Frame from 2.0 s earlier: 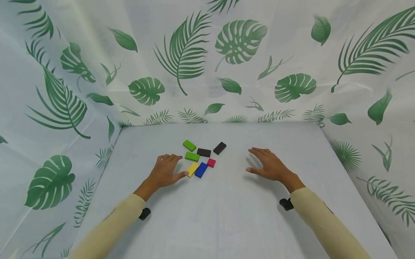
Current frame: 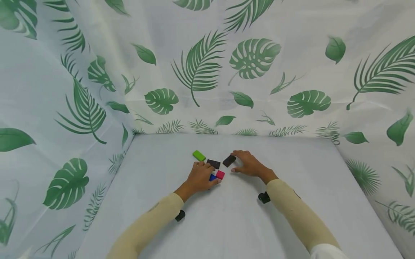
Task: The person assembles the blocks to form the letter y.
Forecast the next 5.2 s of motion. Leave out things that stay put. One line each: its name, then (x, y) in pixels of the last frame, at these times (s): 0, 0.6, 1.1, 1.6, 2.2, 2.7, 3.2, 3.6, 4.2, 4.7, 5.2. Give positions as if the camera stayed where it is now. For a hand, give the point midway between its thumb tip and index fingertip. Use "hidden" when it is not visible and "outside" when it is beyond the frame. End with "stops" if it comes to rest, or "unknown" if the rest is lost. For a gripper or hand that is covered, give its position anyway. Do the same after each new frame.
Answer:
black rectangular block: (229, 160) (229, 161) (229, 162) (229, 163) (232, 164) (236, 166) (240, 167) (244, 167) (246, 169) stops
small pink square block: (220, 175) (220, 175) (220, 175) (220, 175) (220, 175) (220, 174) (222, 175) (225, 175) (230, 176) stops
left hand: (224, 175) (227, 175) (227, 175) (227, 175) (227, 174) (226, 174) (228, 175) (231, 176) (236, 177) stops
right hand: (237, 163) (236, 162) (236, 163) (237, 163) (241, 165) (245, 167) (249, 167) (253, 168) stops

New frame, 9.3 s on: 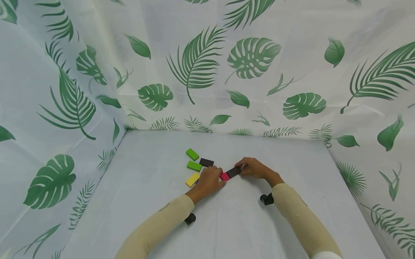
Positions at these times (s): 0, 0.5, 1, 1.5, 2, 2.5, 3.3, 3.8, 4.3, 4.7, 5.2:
right hand: (245, 170) (244, 170) (244, 170) (244, 170) (244, 170) (243, 170) (234, 160) (223, 158) (216, 160) stops

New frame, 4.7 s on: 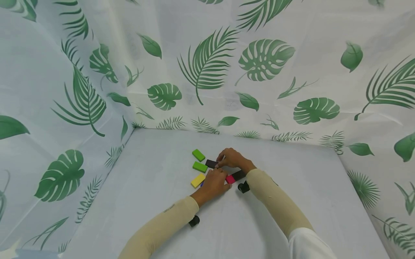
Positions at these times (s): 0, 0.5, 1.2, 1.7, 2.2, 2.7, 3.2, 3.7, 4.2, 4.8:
black rectangular block: (211, 164) (212, 164) (215, 164) (223, 161) (230, 162) (239, 164) (242, 165) (245, 166) (247, 165) (250, 165)
right hand: (223, 164) (223, 164) (225, 164) (232, 163) (241, 164) (250, 165) (253, 166) (255, 166) (258, 164) (261, 161)

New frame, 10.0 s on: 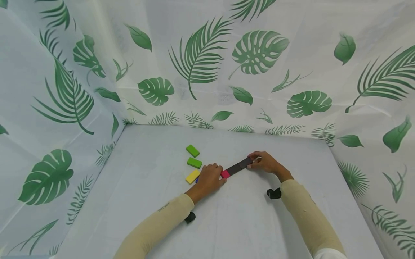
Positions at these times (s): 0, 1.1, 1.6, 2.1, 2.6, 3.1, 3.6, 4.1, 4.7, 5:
left hand: (231, 175) (230, 175) (231, 175) (230, 174) (228, 175) (223, 177) (219, 178) (212, 179) stops
right hand: (255, 162) (254, 162) (254, 162) (254, 162) (256, 160) (255, 163) (250, 165) (248, 166) (246, 165) (244, 167)

